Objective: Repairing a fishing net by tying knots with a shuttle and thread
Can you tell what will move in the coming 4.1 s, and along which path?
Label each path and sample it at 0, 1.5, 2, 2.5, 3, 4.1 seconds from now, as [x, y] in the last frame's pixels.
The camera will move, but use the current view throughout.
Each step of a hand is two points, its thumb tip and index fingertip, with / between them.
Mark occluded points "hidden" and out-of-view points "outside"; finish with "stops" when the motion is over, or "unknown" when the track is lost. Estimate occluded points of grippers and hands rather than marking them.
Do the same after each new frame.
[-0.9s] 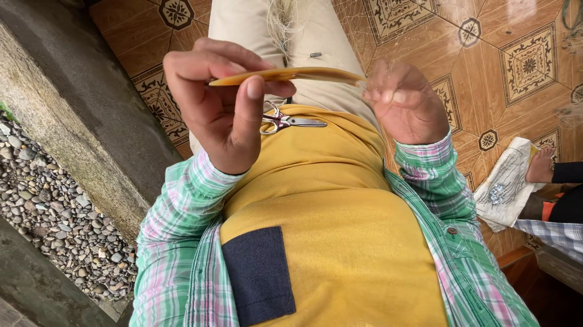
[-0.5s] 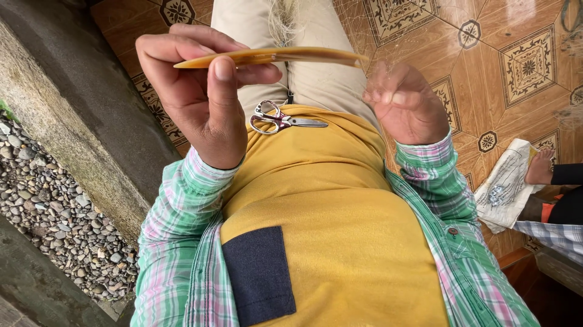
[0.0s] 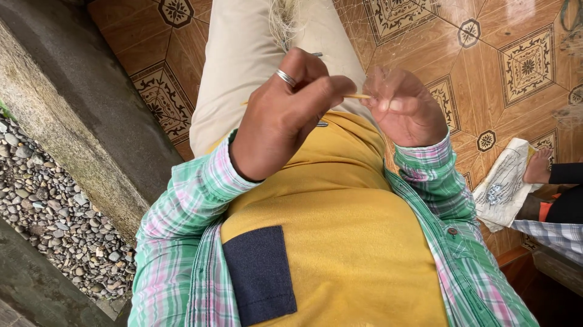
yellow netting shuttle: [314, 98] [330, 111] [352, 84] [282, 97] [319, 157] [292, 136]
translucent nylon fishing net: [360, 53] [367, 50] [374, 30] [368, 34] [365, 35] [361, 45]
left hand: [327, 91]/[350, 88] [365, 103]/[363, 93] [378, 109]/[392, 98] [333, 121]/[317, 48] [352, 164]/[335, 165] [335, 135]/[336, 130]
right hand: [389, 106]/[388, 104] [386, 110]/[385, 106] [389, 87]/[378, 86] [383, 86]/[381, 85] [380, 91]/[378, 95] [355, 110]/[352, 97]

